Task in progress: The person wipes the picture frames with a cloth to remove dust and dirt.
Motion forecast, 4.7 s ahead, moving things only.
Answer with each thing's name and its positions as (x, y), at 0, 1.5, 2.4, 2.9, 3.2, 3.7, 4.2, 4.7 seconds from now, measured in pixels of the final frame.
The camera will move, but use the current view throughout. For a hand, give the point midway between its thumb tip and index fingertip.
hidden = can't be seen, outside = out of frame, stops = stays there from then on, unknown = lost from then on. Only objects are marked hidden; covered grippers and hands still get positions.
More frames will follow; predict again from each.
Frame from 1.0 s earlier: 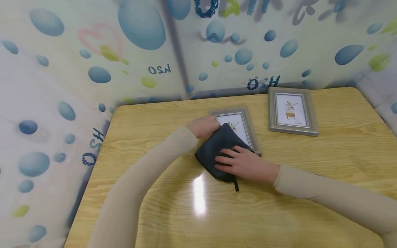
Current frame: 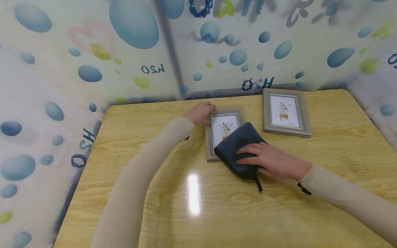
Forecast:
dark grey and green cloth: (242, 150) (216, 135) (213, 149) (213, 135) (212, 153) (211, 136) (212, 149) (227, 135)
left hand: (210, 117) (210, 117) (209, 118) (207, 115) (209, 118) (210, 116) (209, 119) (197, 127)
right hand: (243, 165) (210, 144) (204, 161) (200, 145) (202, 166) (204, 145) (206, 160) (229, 131)

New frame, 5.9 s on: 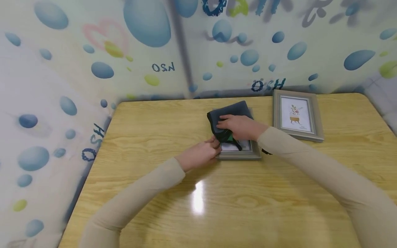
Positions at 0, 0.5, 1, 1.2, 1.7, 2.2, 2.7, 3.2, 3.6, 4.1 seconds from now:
dark grey and green cloth: (230, 121) (230, 112) (231, 127) (232, 123) (226, 112) (216, 115) (217, 111) (217, 112) (218, 112) (228, 119)
right hand: (222, 128) (220, 116) (221, 134) (220, 128) (214, 118) (209, 129) (210, 125) (210, 122) (210, 124) (226, 123)

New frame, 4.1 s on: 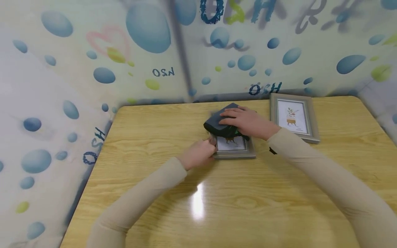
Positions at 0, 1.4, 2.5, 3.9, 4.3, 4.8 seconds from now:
dark grey and green cloth: (226, 121) (277, 98) (296, 97) (265, 115) (244, 115) (250, 114)
grey picture frame: (232, 134) (194, 125) stops
grey picture frame: (293, 117) (293, 117) (286, 121) (250, 136) stops
left hand: (211, 156) (196, 138) (270, 139) (235, 157) stops
right hand: (224, 125) (284, 96) (305, 93) (263, 119) (240, 120) (247, 119)

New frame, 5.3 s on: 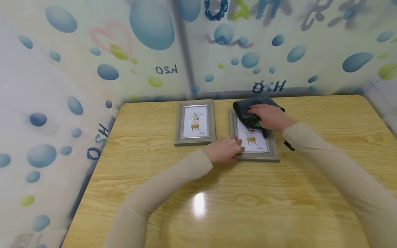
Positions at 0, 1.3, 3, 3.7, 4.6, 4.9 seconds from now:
dark grey and green cloth: (256, 112) (239, 113) (258, 106) (252, 109) (268, 117) (268, 112)
right hand: (250, 116) (233, 116) (255, 105) (249, 112) (269, 126) (267, 119)

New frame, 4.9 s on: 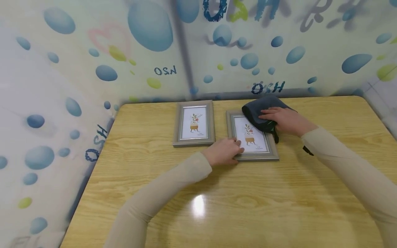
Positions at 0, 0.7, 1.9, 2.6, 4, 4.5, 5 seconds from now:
dark grey and green cloth: (267, 113) (271, 135) (272, 145) (264, 124) (264, 118) (261, 113) (248, 115)
right hand: (266, 121) (275, 143) (278, 155) (267, 130) (266, 120) (259, 120) (241, 121)

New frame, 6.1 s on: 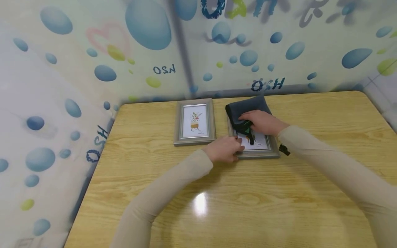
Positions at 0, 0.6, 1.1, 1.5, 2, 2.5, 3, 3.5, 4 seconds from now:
dark grey and green cloth: (248, 114) (259, 117) (244, 117) (259, 117) (242, 114) (261, 116) (245, 124) (262, 124) (250, 124)
right hand: (243, 122) (255, 128) (238, 128) (256, 129) (235, 123) (256, 128) (242, 135) (258, 137) (243, 137)

